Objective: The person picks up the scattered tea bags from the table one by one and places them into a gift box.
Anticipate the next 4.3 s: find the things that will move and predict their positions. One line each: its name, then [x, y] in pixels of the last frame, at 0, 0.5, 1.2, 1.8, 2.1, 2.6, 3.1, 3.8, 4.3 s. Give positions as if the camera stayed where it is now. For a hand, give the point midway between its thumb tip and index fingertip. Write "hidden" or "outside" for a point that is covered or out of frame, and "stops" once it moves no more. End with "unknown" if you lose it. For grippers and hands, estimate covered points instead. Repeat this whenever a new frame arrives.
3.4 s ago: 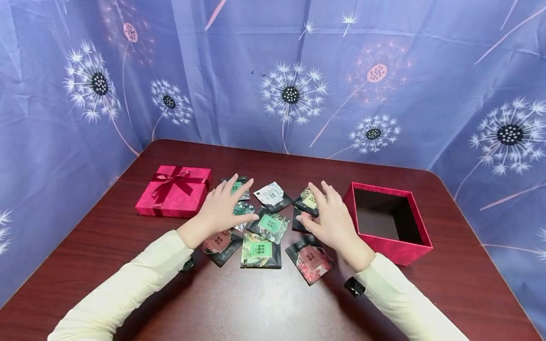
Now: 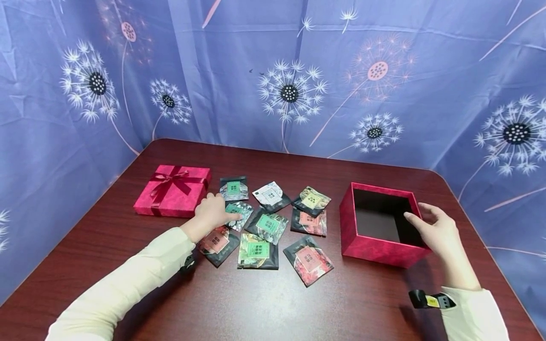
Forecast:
green and white floral tea bag: [237, 215] [237, 215] [236, 214] [234, 213] [232, 213] [230, 212] [229, 204] [249, 193] [271, 185]
left hand: [232, 209] [233, 208] [230, 207] [229, 206] [226, 207] [222, 205] [220, 198] [235, 187] [260, 179]

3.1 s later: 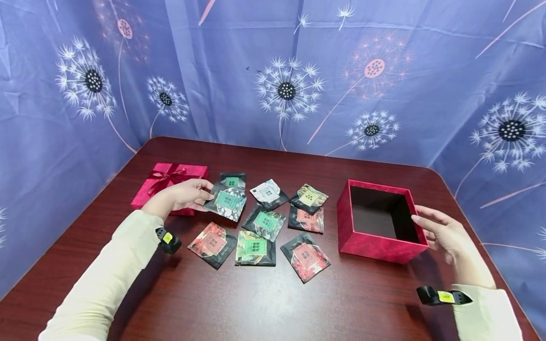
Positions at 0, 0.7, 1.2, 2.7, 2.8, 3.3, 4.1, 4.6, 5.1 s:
green and white floral tea bag: [226, 202] [245, 191] [268, 183] [340, 194] [345, 196] [364, 205] [387, 213] [394, 218] [395, 223]
left hand: [218, 196] [233, 184] [257, 177] [327, 188] [332, 190] [352, 200] [377, 210] [388, 216] [392, 225]

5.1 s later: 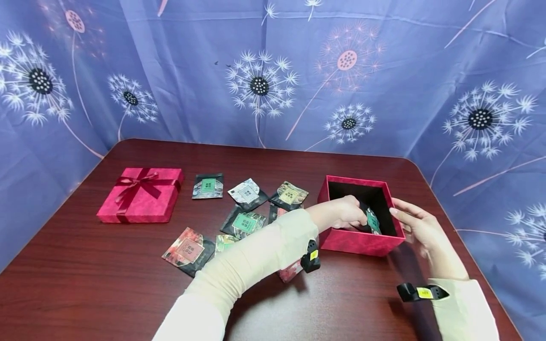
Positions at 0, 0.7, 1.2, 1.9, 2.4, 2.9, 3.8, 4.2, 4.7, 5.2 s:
green and white floral tea bag: [370, 220] [367, 221] [355, 226] stops
left hand: [369, 220] [373, 226] [371, 216] [372, 206] [355, 173] [329, 165] [298, 179] [290, 185] stops

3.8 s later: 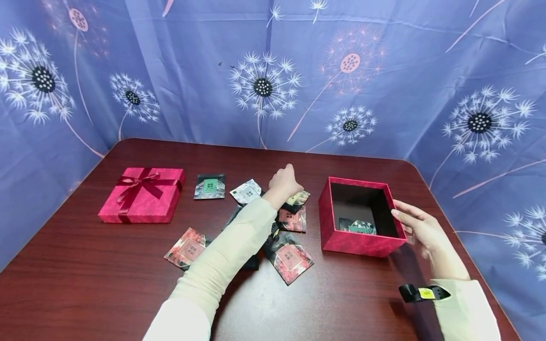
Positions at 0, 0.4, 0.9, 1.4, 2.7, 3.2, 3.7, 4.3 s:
yellow tea bag: [297, 199] [297, 199] [293, 197] [294, 196] [287, 193] [286, 194] [289, 193] [290, 193]
left hand: [300, 180] [292, 186] [290, 188] [291, 190] [288, 191] [286, 192] [284, 189] [288, 189]

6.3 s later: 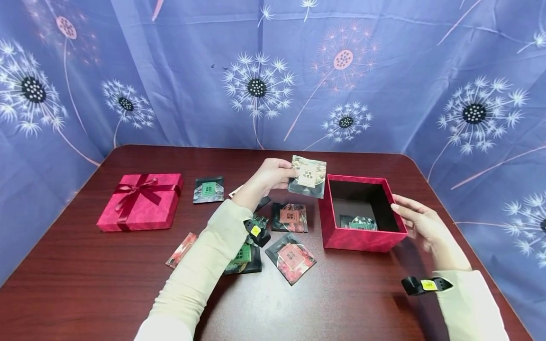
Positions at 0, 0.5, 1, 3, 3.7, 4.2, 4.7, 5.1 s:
yellow tea bag: [307, 177] [327, 178] [342, 186] hidden [367, 216] [362, 218] stops
left hand: [300, 171] [318, 173] [335, 182] unknown

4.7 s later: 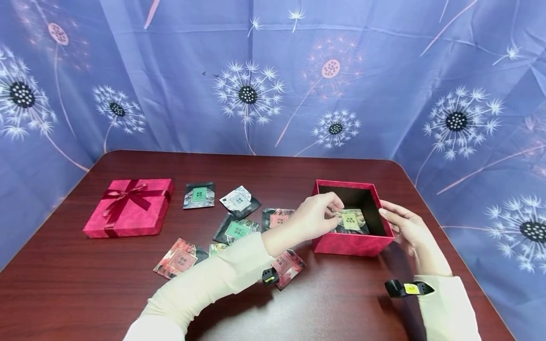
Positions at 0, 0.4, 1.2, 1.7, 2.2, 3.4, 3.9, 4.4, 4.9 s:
red floral tea bag: [287, 269] [287, 269] [287, 269] [287, 269] [284, 263] [281, 263] [279, 260] [283, 256] [287, 249]
left hand: [343, 214] [330, 224] [305, 248] [293, 254] [290, 257] [285, 258] [283, 249] [284, 245] [287, 239]

